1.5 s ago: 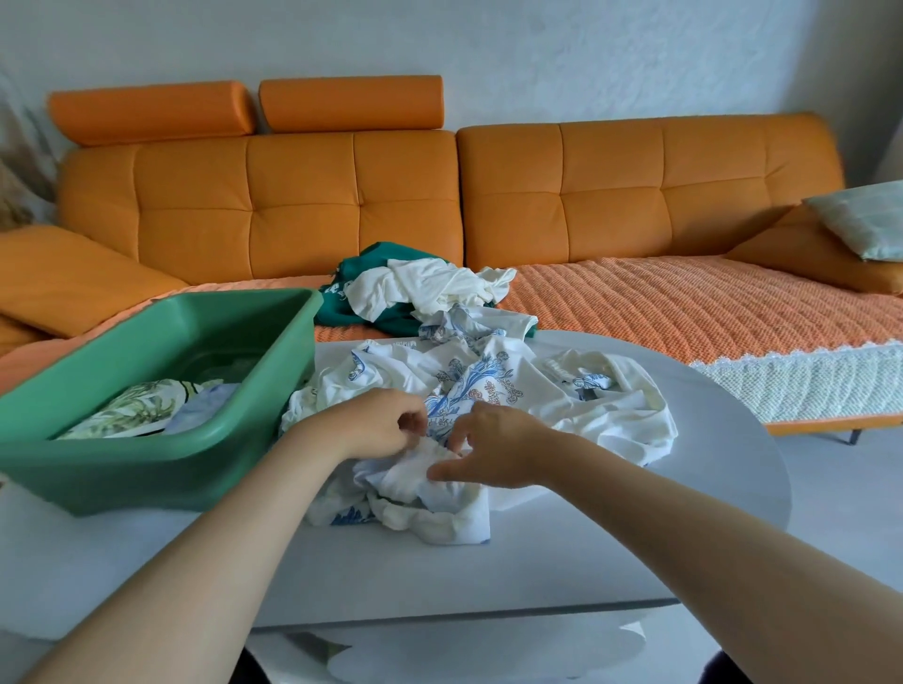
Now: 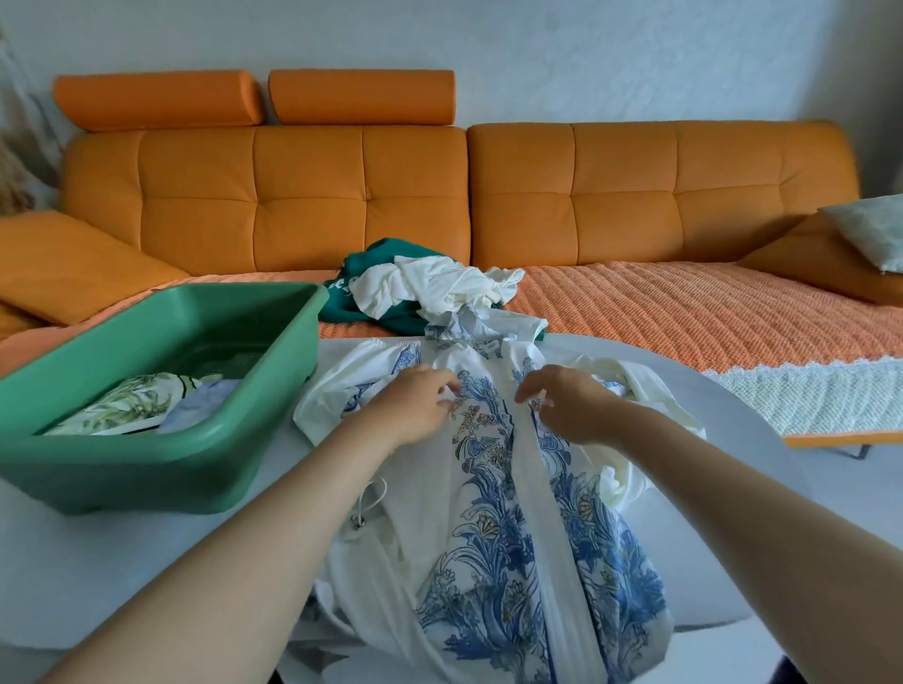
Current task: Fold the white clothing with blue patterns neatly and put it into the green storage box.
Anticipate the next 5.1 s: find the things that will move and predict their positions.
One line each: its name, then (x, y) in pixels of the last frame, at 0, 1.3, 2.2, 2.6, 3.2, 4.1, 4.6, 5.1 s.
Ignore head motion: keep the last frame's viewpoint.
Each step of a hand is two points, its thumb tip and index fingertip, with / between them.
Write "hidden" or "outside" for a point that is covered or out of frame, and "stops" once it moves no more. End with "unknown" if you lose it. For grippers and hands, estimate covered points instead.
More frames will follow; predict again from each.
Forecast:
white jacket with blue floral patterns: (494, 487) (480, 429) (483, 432) (503, 431) (514, 438) (511, 438) (512, 443) (497, 466)
left hand: (451, 397)/(460, 385) (399, 319)/(403, 311) (554, 389)/(528, 347) (586, 398)/(563, 361) (501, 370)/(489, 345) (350, 334)/(362, 320) (378, 390)/(380, 368) (386, 508)/(371, 502)
right hand: (546, 405)/(513, 396) (519, 315)/(522, 320) (578, 381)/(588, 386) (670, 367)/(668, 354) (569, 371)/(575, 348) (425, 374)/(427, 352) (414, 397)/(403, 373) (362, 480)/(406, 485)

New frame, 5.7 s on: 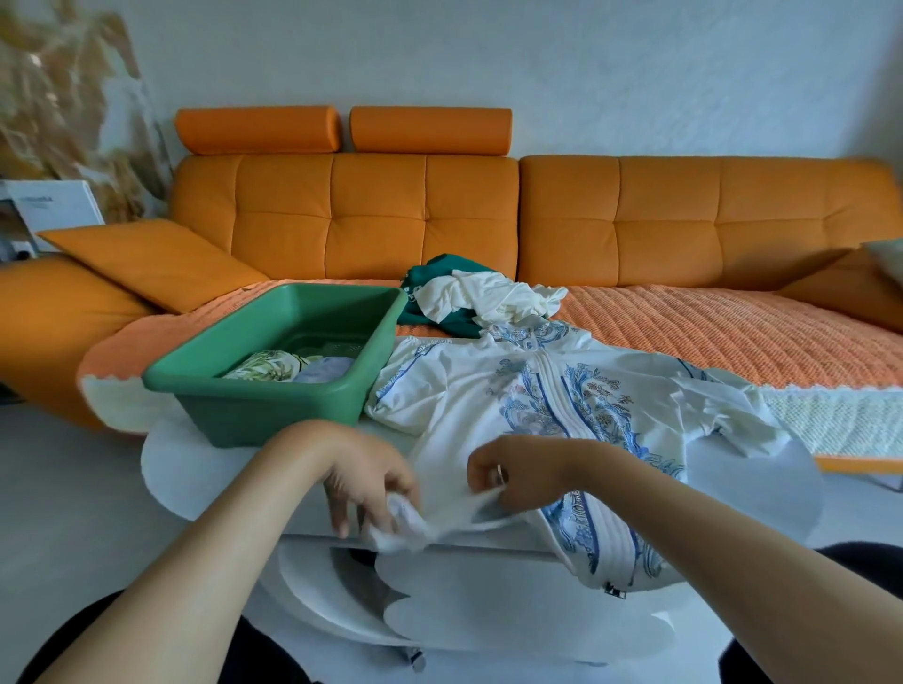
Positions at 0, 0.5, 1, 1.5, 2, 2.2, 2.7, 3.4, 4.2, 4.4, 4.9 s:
white jacket with blue floral patterns: (557, 430) (574, 460) (574, 453) (567, 454) (558, 435) (553, 433) (570, 439) (584, 466) (551, 425) (546, 420) (545, 409)
left hand: (382, 523)/(413, 523) (558, 493)/(563, 488) (669, 565)/(659, 540) (723, 563)/(659, 534) (620, 409)/(624, 424) (612, 362)/(613, 372) (610, 405)/(634, 418) (604, 511)/(577, 442) (512, 328)/(502, 318) (495, 320)/(482, 320) (496, 308)/(507, 304)
right hand: (500, 500)/(482, 493) (616, 467)/(614, 479) (697, 484)/(642, 466) (680, 491)/(657, 474) (637, 451)/(650, 461) (679, 389)/(655, 393) (719, 427)/(692, 393) (660, 478)/(642, 454) (566, 333)/(551, 331) (560, 318)/(557, 306) (574, 314)/(563, 314)

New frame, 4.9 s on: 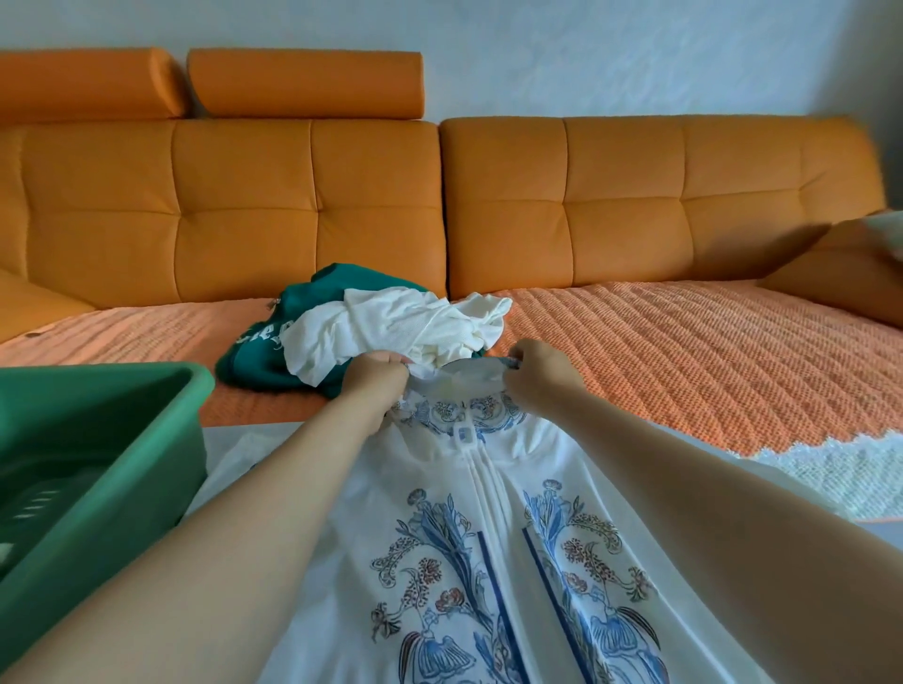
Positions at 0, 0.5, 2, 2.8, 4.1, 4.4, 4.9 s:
white jacket with blue floral patterns: (487, 550) (503, 615) outside outside outside outside outside
left hand: (397, 371)/(414, 362) (399, 486)/(458, 448) (445, 445)/(427, 435) (395, 515)/(370, 490) (470, 510)/(445, 498) (477, 535)/(489, 529) (394, 478)/(424, 494)
right hand: (522, 371)/(505, 371) (570, 457)/(529, 432) (528, 554)/(536, 541) (602, 528)/(591, 476) (521, 485)/(525, 507) (533, 515)/(543, 528) (573, 493)/(557, 511)

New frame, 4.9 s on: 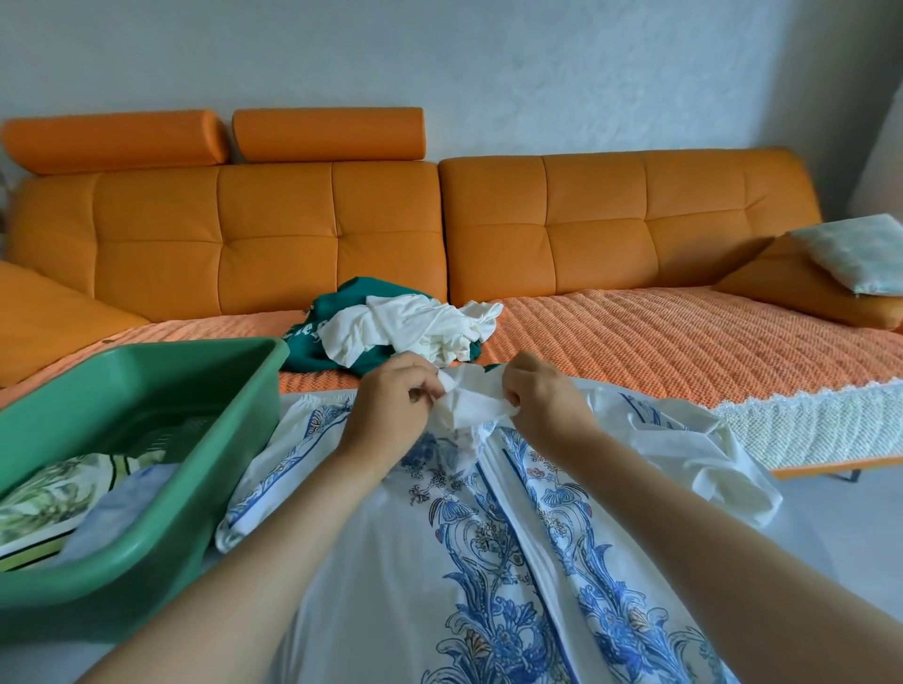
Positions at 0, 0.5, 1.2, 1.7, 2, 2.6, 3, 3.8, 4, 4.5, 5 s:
white jacket with blue floral patterns: (494, 529) (495, 532) (485, 519) (487, 516) (483, 510) (476, 510) (472, 528) (434, 559) (455, 548) (492, 542) (488, 539)
left hand: (421, 392)/(440, 396) (438, 405)/(451, 419) (404, 401)/(432, 377) (358, 392)/(364, 388) (435, 402)/(439, 403) (401, 424)/(391, 400) (346, 431)/(353, 420) (231, 411)/(266, 374) (297, 449)/(325, 399) (309, 374)/(323, 384) (325, 507)/(370, 464)
right hand: (535, 402)/(523, 406) (506, 446)/(495, 448) (510, 410)/(478, 393) (506, 382)/(505, 388) (460, 392)/(443, 386) (428, 421)/(436, 392) (380, 458)/(391, 424) (280, 434)/(291, 437) (343, 396)/(356, 409) (451, 449)/(452, 452) (397, 493)/(401, 482)

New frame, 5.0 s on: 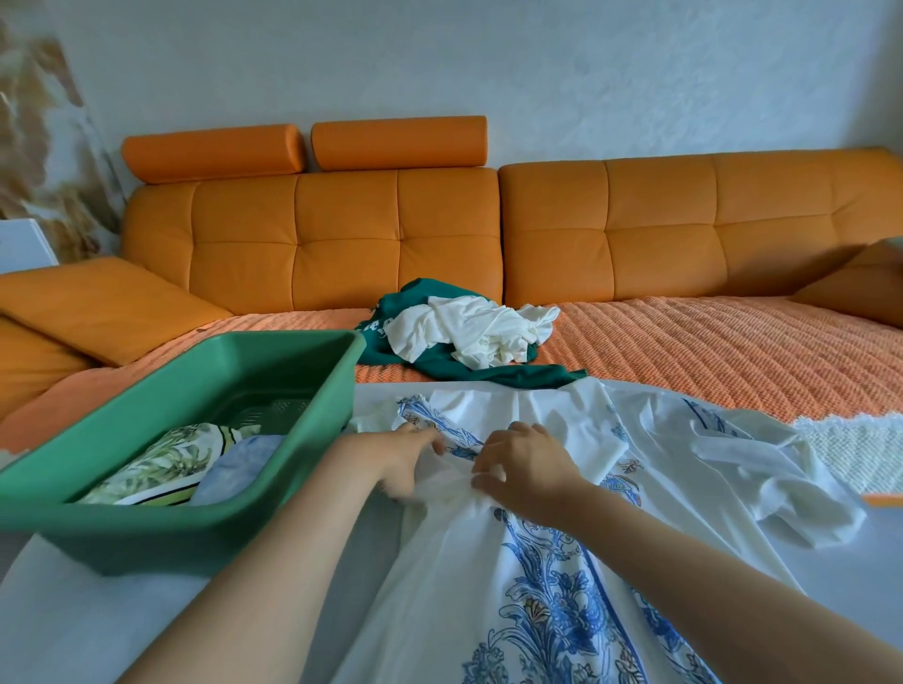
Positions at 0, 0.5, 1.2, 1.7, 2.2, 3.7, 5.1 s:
white jacket with blue floral patterns: (550, 529) (552, 534) (567, 527) (561, 526) (565, 529) (535, 526) (571, 534)
left hand: (398, 485)/(437, 451) (444, 385)/(480, 374) (462, 446)/(485, 418) (430, 394)/(445, 383) (531, 518)/(549, 467) (408, 434)/(387, 402) (604, 518)/(598, 460)
right hand: (466, 477)/(469, 468) (489, 447)/(494, 390) (577, 464)/(524, 400) (659, 406)/(647, 413) (614, 476)/(566, 445) (396, 402)/(411, 417) (662, 461)/(658, 462)

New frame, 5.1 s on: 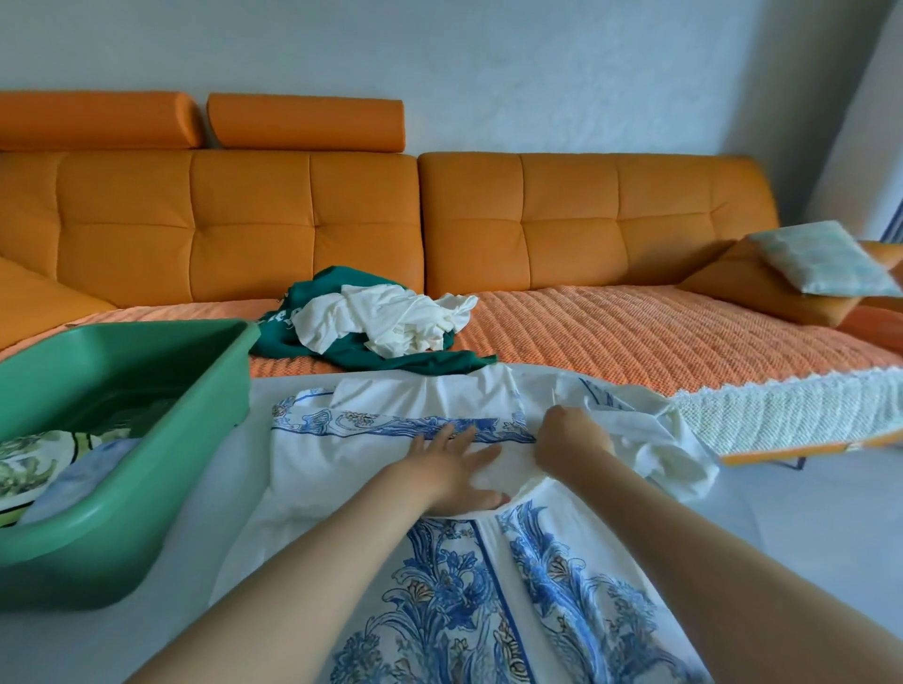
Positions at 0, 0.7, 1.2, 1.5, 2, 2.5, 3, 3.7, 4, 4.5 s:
left hand: (501, 496)/(499, 440) (441, 424)/(418, 412) (455, 469)/(447, 424) (459, 434)/(459, 401) (651, 454)/(635, 418) (596, 438)/(618, 416) (572, 363)/(582, 351) (463, 434)/(447, 366) (346, 374)/(369, 367) (390, 472)/(407, 425)
right hand: (555, 437)/(552, 439) (455, 476)/(440, 444) (448, 467)/(447, 426) (498, 433)/(494, 406) (661, 435)/(665, 413) (689, 412)/(680, 421) (610, 381)/(593, 360) (471, 389)/(486, 409) (458, 381)/(449, 393) (490, 485)/(463, 442)

